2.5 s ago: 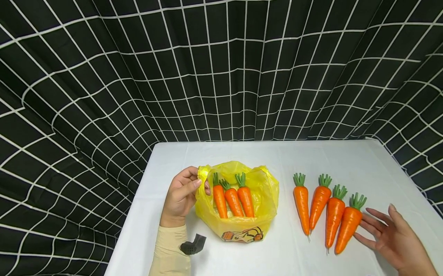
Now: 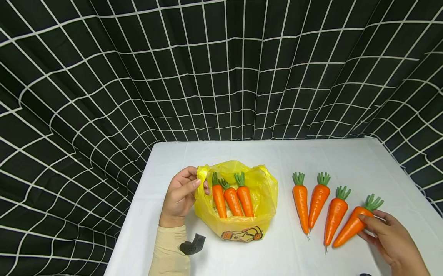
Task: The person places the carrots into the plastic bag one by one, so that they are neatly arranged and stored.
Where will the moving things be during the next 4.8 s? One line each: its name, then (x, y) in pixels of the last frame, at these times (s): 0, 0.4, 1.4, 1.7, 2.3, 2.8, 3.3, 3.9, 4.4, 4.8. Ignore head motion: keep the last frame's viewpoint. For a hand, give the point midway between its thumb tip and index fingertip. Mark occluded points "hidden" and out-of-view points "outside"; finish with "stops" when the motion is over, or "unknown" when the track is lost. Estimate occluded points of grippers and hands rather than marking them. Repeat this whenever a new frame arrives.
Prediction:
orange toy carrot: (356, 222) (357, 222) (355, 217) (352, 216) (349, 213) (345, 211) (339, 210) (331, 209) (325, 209) (319, 207)
right hand: (368, 213) (368, 210) (370, 205) (368, 204) (364, 203) (360, 201) (354, 200) (347, 199) (340, 198) (333, 197)

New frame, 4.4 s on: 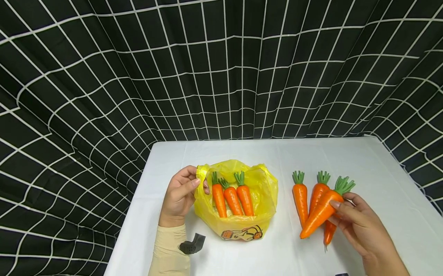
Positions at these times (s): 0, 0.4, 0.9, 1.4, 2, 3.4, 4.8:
orange toy carrot: (325, 208) (319, 206) (313, 204) (305, 202) (290, 200) (268, 191) (246, 184)
right hand: (339, 197) (333, 196) (327, 193) (318, 190) (304, 189) (281, 177) (260, 174)

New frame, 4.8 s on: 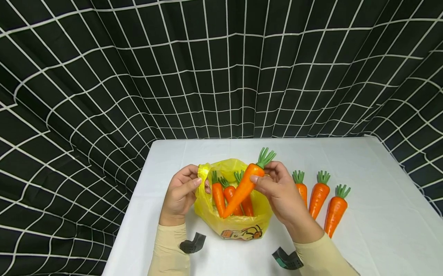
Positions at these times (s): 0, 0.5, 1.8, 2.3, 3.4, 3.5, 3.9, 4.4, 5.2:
orange toy carrot: (247, 184) (242, 186) (232, 190) (229, 191) (224, 197) stops
right hand: (261, 173) (255, 175) (241, 181) (237, 184) (244, 183) (246, 182) (253, 175) (264, 171) (291, 171)

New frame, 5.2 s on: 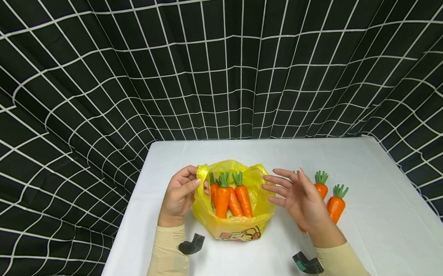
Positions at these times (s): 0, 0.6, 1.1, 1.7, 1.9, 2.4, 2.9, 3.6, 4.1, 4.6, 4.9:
right hand: (289, 171) (306, 173) (324, 175) (341, 179) (346, 181) (361, 184) (371, 189) (364, 192) (351, 191) (341, 194) (340, 198)

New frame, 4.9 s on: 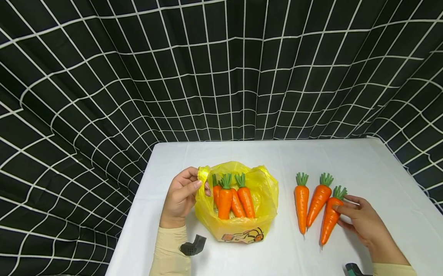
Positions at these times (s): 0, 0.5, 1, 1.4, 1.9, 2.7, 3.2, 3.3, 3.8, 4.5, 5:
orange toy carrot: (332, 215) (332, 216) (332, 217) (336, 218) (339, 216) (336, 212) (334, 211) (333, 211) (328, 207) (320, 205) (314, 203)
right hand: (345, 200) (345, 202) (346, 201) (349, 201) (351, 201) (349, 198) (346, 198) (346, 197) (343, 195) (335, 191) (329, 190)

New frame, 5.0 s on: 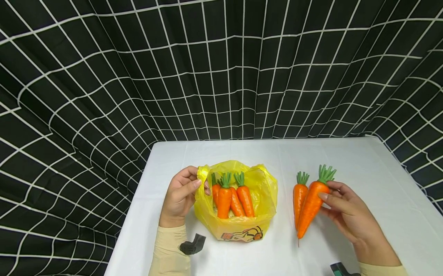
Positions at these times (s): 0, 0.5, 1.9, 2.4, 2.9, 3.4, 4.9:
orange toy carrot: (314, 201) (309, 199) (288, 191) (279, 187) (269, 181) (264, 173) (243, 188)
right hand: (327, 188) (323, 186) (299, 177) (290, 173) (280, 167) (276, 160) (251, 180)

